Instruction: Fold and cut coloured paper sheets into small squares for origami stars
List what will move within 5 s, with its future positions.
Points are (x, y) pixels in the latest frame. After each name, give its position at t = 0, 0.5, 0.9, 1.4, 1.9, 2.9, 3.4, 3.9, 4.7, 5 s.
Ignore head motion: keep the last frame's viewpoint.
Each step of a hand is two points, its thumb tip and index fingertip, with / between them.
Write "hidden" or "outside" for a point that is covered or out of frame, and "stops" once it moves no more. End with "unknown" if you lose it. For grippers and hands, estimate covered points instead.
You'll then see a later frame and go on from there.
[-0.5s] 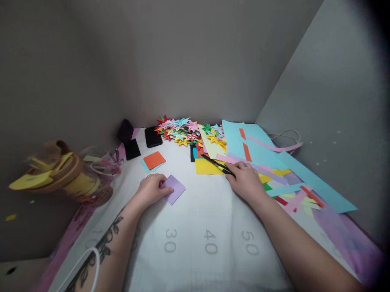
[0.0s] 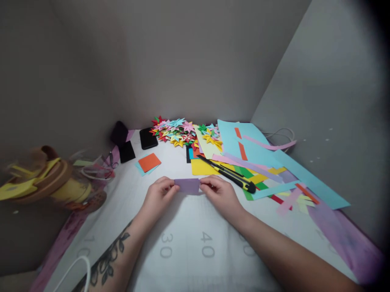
small purple paper squares: (187, 187) (187, 189) (188, 189) (182, 186) (184, 196) (178, 202) (147, 161) stops
black and yellow utility knife: (232, 176) (232, 176) (232, 176) (232, 176) (232, 176) (232, 176) (232, 176) (228, 169) (261, 169) (261, 169)
left hand: (177, 186)/(179, 190) (178, 191)/(179, 196) (178, 191)/(182, 189) (182, 186)/(180, 189) (180, 182)/(180, 183) (186, 189)/(189, 189) (144, 162)/(143, 160) (173, 166)/(174, 161) (189, 148)/(187, 149) (187, 145)/(187, 147)
right hand: (201, 185)/(197, 184) (198, 187)/(194, 189) (202, 187)/(196, 188) (194, 195)/(192, 198) (187, 199)/(195, 202) (185, 205)/(191, 209) (217, 178)/(214, 181) (226, 177)/(222, 166) (235, 164)/(226, 163) (218, 180)/(211, 180)

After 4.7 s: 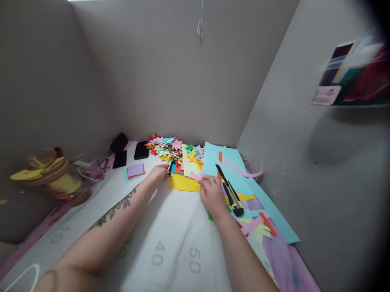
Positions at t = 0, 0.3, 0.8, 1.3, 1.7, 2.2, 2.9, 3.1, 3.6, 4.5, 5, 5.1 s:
yellow paper sheet: (184, 183) (183, 182) (186, 168) (189, 167) (189, 165) (191, 164) (191, 165) (191, 167) (186, 164) (172, 175) (170, 180) (170, 180)
left hand: (171, 164)/(171, 165) (170, 161)/(171, 163) (173, 174)/(174, 172) (178, 176)/(181, 175) (180, 173)/(180, 168) (176, 162)/(176, 161) (184, 171)/(183, 167) (181, 166)/(181, 165) (180, 166)/(182, 160) (175, 164)/(173, 161) (174, 167)/(172, 166) (175, 166)/(173, 165)
right hand: (204, 185)/(198, 182) (188, 197)/(183, 195) (203, 188)/(197, 176) (204, 188)/(197, 176) (204, 187)/(198, 175) (205, 186)/(199, 174) (205, 186)/(200, 173) (205, 185)/(199, 172) (186, 185)/(182, 174) (182, 173)/(180, 174) (180, 175)/(178, 174) (181, 175)/(178, 175)

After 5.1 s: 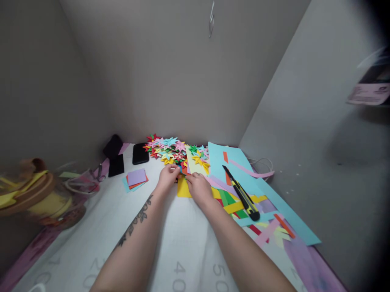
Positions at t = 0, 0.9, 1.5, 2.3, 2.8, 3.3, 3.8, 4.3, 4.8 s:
bright blue paper sheet: (181, 170) (182, 172) (181, 174) (181, 172) (179, 170) (185, 169) (182, 164) (155, 144) (153, 224)
left hand: (181, 170)/(178, 169) (180, 177)/(180, 169) (181, 175)/(180, 173) (180, 173)/(175, 169) (184, 175)/(178, 162) (180, 166)/(176, 160) (173, 156)/(169, 149) (141, 134)/(125, 128) (115, 198)/(117, 193)
right hand: (188, 180)/(185, 179) (190, 174)/(187, 174) (190, 178)/(184, 177) (190, 178)/(189, 178) (190, 182)/(184, 177) (193, 177)/(192, 174) (199, 174)/(198, 169) (199, 175)/(196, 175) (177, 185)/(174, 176)

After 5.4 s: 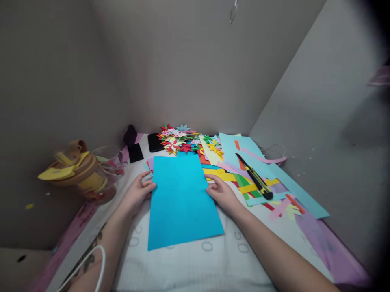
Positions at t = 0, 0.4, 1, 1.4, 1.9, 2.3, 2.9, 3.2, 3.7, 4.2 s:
bright blue paper sheet: (181, 197) (174, 193) (175, 182) (175, 182) (175, 184) (176, 192) (176, 186) (176, 184) (178, 187) (177, 187)
left hand: (157, 181)/(151, 171) (153, 182)/(148, 174) (158, 213)/(159, 202) (153, 211)/(153, 213) (154, 212)/(154, 213) (149, 219)/(160, 219) (152, 211)/(143, 223) (152, 215)/(151, 216) (149, 222)/(153, 223) (153, 212)/(146, 224)
right hand: (206, 190)/(203, 177) (206, 201)/(200, 204) (205, 196)/(212, 205) (206, 202)/(202, 206) (208, 203)/(202, 207) (209, 205)/(200, 210) (205, 199)/(213, 206) (207, 203)/(206, 204) (210, 209)/(207, 212) (208, 200)/(211, 210)

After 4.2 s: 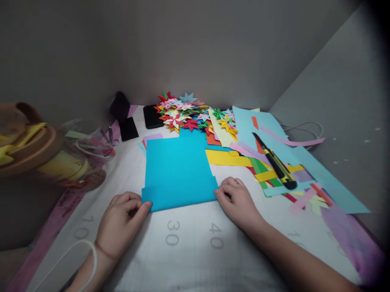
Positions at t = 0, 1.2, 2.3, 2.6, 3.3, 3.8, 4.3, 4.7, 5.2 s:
left hand: (150, 203)/(142, 217) (151, 200)/(141, 213) (150, 199)/(141, 213) (150, 199)/(140, 213) (147, 198)/(153, 187) (146, 200)/(152, 187) (146, 201)/(151, 188) (220, 234)/(209, 197) (162, 235)/(149, 211)
right hand: (217, 189)/(221, 200) (219, 188)/(222, 198) (219, 187)/(223, 198) (219, 187)/(223, 198) (223, 183)/(223, 186) (149, 234)/(162, 192) (206, 214)/(211, 185) (213, 213)/(209, 187) (213, 211)/(216, 184)

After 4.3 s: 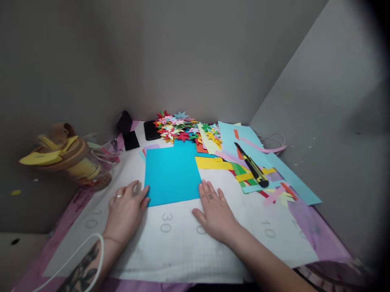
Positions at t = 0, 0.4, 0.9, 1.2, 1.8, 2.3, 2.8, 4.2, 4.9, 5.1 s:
bright blue paper sheet: (172, 174) (170, 174) (172, 175) (173, 174) (173, 178) (174, 177) (173, 174) (173, 176) (163, 170) (146, 182)
left hand: (146, 197)/(150, 188) (205, 223)/(198, 195) (158, 226)/(148, 208) (149, 204)/(148, 197) (154, 189)/(150, 196) (156, 193)/(167, 189) (164, 205)/(174, 186) (132, 241)/(146, 217) (161, 225)/(149, 201) (157, 197)/(150, 184)
right hand: (195, 209)/(200, 185) (201, 208)/(199, 187) (201, 207)/(204, 185) (210, 189)/(205, 176) (196, 183)/(199, 185) (197, 183)/(200, 182) (170, 212)/(170, 191) (204, 217)/(203, 194) (192, 213)/(183, 200) (188, 230)/(175, 218)

